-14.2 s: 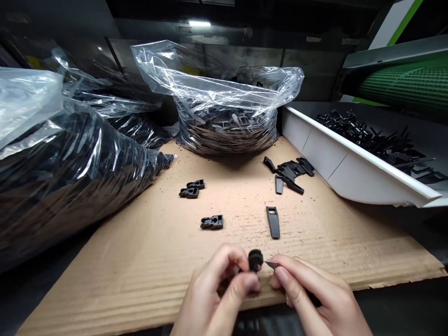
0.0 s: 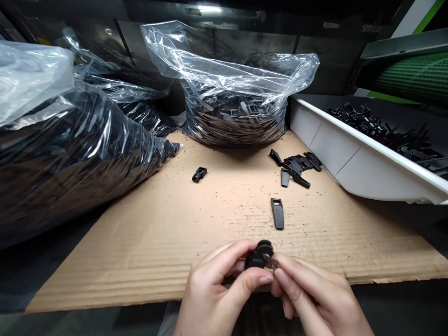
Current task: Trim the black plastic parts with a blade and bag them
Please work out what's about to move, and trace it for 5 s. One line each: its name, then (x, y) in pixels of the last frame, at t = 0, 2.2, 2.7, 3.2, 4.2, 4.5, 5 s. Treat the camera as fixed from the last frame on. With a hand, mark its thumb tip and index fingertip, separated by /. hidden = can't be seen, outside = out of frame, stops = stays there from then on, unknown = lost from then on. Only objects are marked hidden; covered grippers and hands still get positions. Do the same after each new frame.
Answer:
metal utility knife: (272, 263) hidden hidden (271, 260) (272, 263) (272, 263) (292, 258)
black plastic buckle piece: (199, 174) (199, 174) (208, 175) (254, 260) stops

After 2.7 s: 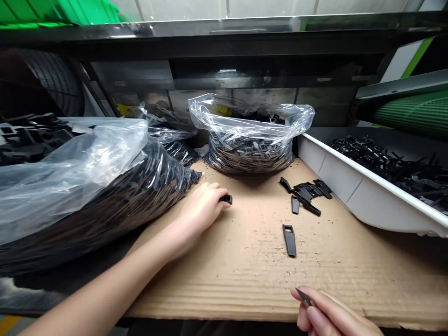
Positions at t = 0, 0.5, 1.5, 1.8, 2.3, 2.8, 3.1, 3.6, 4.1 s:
metal utility knife: hidden (284, 280) (286, 284) (286, 285) (303, 279) (281, 282) (283, 287) (284, 327) (289, 293)
black plastic buckle piece: (226, 199) (269, 284) (270, 285) (270, 286) (269, 285) (267, 285) (270, 290) (275, 295) (275, 299)
left hand: (228, 205)/(229, 203) (264, 283)/(282, 264) (270, 286)/(283, 274) (275, 293)/(285, 284) (277, 300)/(282, 304) (268, 285)/(282, 274) (267, 286)/(285, 272) (265, 291)/(285, 284) (259, 292)/(278, 278)

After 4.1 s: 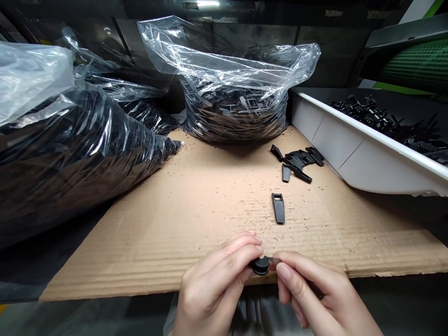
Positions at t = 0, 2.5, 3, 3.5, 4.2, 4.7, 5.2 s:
metal utility knife: (274, 263) hidden (262, 243) (261, 242) (268, 224) (305, 261) (284, 253)
flat black plastic lever with square hole: (279, 208) (271, 222) (248, 243) (249, 242) (249, 251) (260, 253) (254, 239)
left hand: (242, 265)/(263, 251) (260, 228)/(259, 225) (242, 255)/(246, 263) (241, 258)/(247, 263) (244, 259)/(243, 273) (251, 244)/(245, 281) (259, 234)/(268, 236)

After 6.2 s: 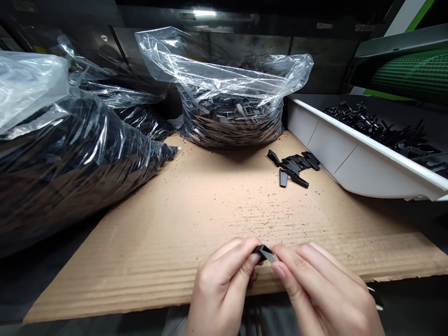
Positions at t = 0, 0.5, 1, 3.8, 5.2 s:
metal utility knife: (271, 258) (283, 238) (272, 273) (315, 226) hidden
flat black plastic lever with square hole: (260, 252) (265, 256) (257, 270) hidden hidden
left hand: (259, 255)/(271, 263) (261, 258)/(272, 263) (254, 252)/(258, 287) (215, 248)/(215, 209) unknown
right hand: (282, 275)/(271, 259) (295, 252)/(283, 245) (280, 281)/(269, 281) (278, 211)/(257, 208) unknown

